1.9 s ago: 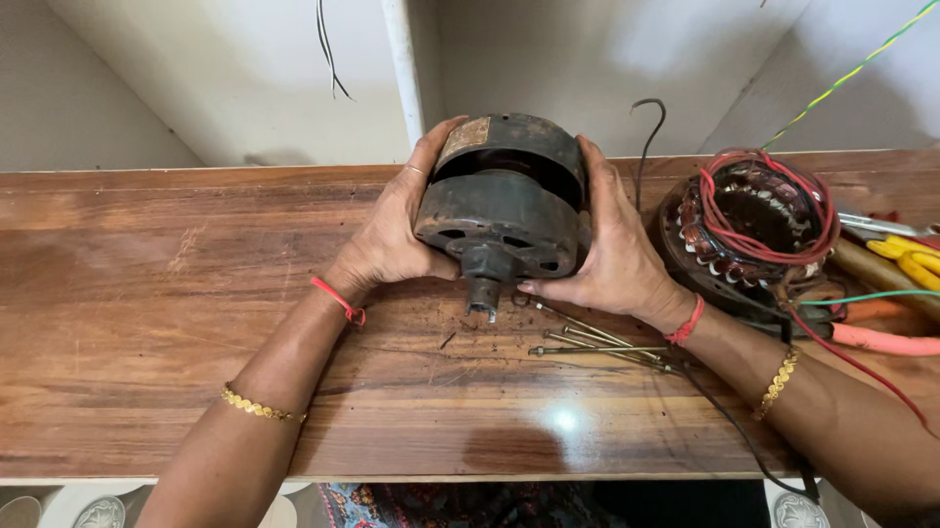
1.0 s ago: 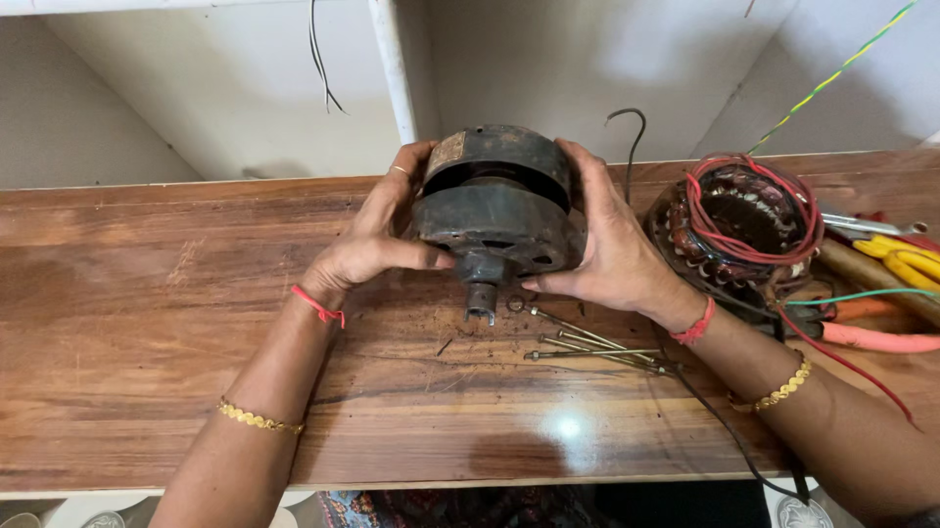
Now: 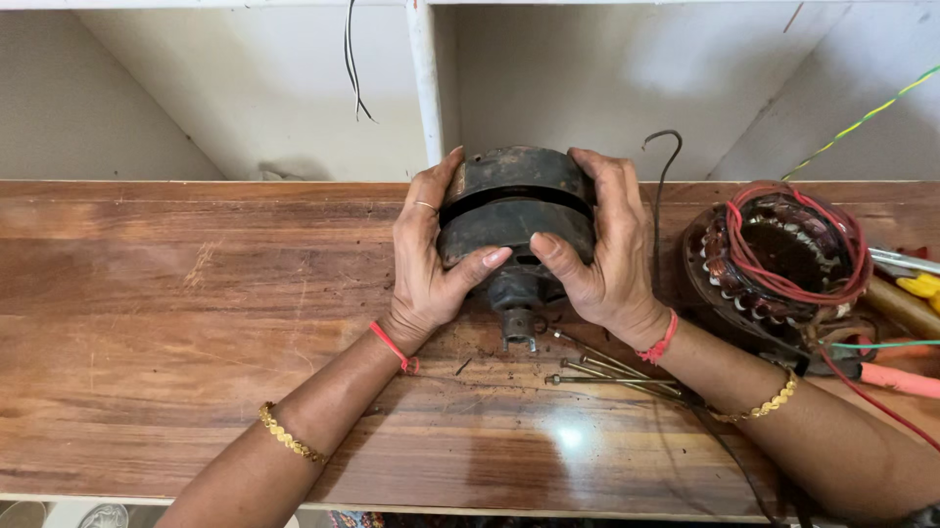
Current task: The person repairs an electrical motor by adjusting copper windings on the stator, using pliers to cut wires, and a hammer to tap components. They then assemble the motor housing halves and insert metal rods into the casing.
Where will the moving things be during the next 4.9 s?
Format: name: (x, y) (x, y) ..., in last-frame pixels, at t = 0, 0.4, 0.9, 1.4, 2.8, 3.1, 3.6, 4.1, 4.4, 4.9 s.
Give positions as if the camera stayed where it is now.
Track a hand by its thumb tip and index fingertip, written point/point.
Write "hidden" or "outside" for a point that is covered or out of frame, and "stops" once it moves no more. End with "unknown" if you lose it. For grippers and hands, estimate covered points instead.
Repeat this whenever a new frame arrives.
dark metal motor housing: (515, 227) (532, 227) (537, 235) (540, 236) (532, 234) stops
long brass-colored bolt: (611, 361) (611, 361) (611, 361) (611, 361) hidden (601, 323) (598, 309) (599, 285) (596, 276) (589, 270)
left hand: (513, 255)/(457, 148) (548, 311)/(466, 141) (549, 289)/(463, 155) (546, 288)/(460, 152) (592, 307)/(577, 256) (600, 345)/(607, 284) (575, 305)/(593, 281) (546, 257)/(535, 250) (535, 243)/(529, 234) (529, 236)/(522, 230)
right hand: (536, 245)/(576, 153) (597, 232)/(600, 145) (609, 222)/(588, 157) (609, 219)/(587, 155) (587, 354)/(584, 327) (611, 324)/(618, 319) (610, 326)/(597, 328) (657, 311)/(667, 284) (663, 285)/(638, 303) (652, 303)/(629, 312)

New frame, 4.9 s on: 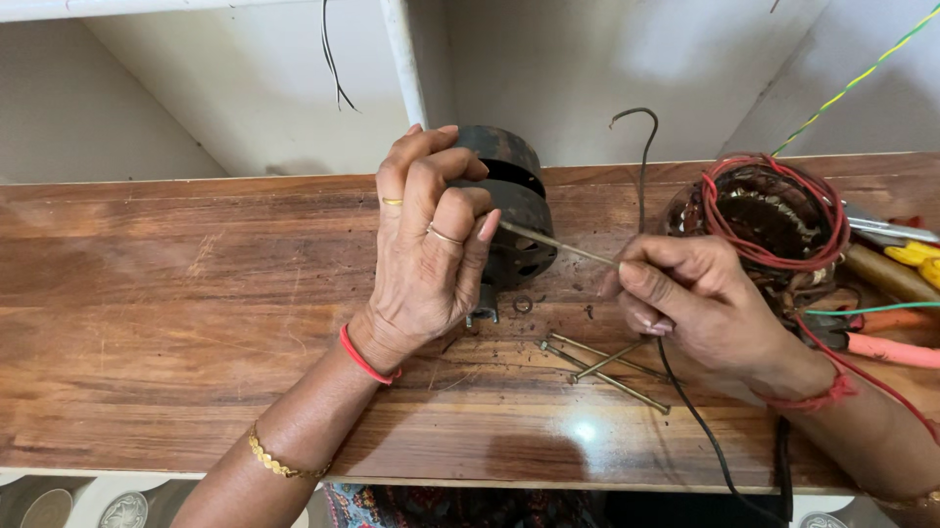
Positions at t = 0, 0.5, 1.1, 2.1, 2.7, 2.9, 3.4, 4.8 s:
long brass-colored bolt: (561, 246) (560, 246) (565, 248) (564, 248) (565, 255) (560, 257) (556, 261) (557, 273)
left hand: (497, 212)/(487, 206) (498, 212)/(485, 206) (504, 215)/(492, 210) (505, 214)/(490, 209) (509, 218)/(495, 211) (502, 215)/(490, 207) (503, 216)/(492, 207) (491, 208)/(471, 217)
right hand: (624, 277)/(603, 287) (625, 269)/(617, 265) (616, 284)/(617, 270) (614, 282)/(617, 275) (601, 294)/(616, 280) (622, 269)/(594, 283) (617, 290)/(594, 288) (613, 285)/(608, 313)

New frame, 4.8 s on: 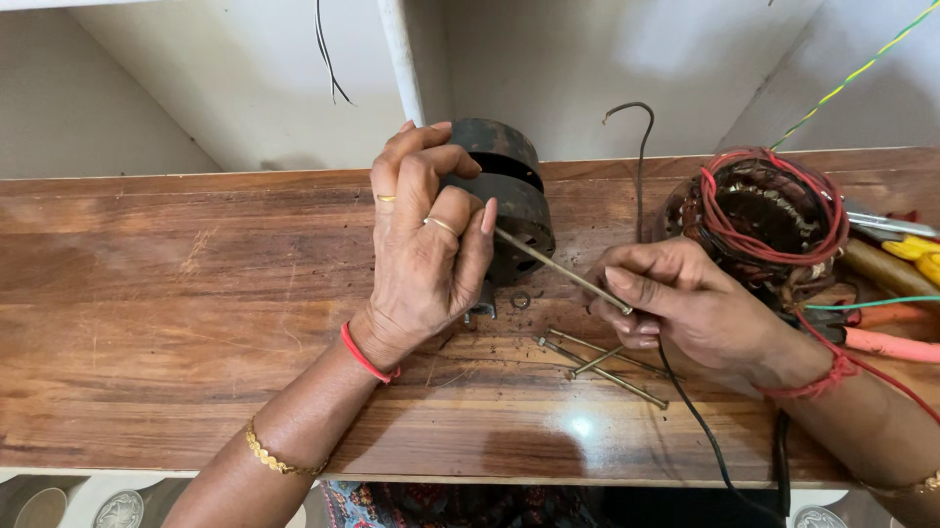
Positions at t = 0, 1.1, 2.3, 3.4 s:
long brass-colored bolt: (561, 270) (567, 258) stops
left hand: (493, 203)/(473, 213) (520, 220)/(486, 228) (509, 216)/(496, 211) (518, 219)/(492, 212)
right hand: (617, 281)/(612, 309) (612, 289)/(634, 283) stops

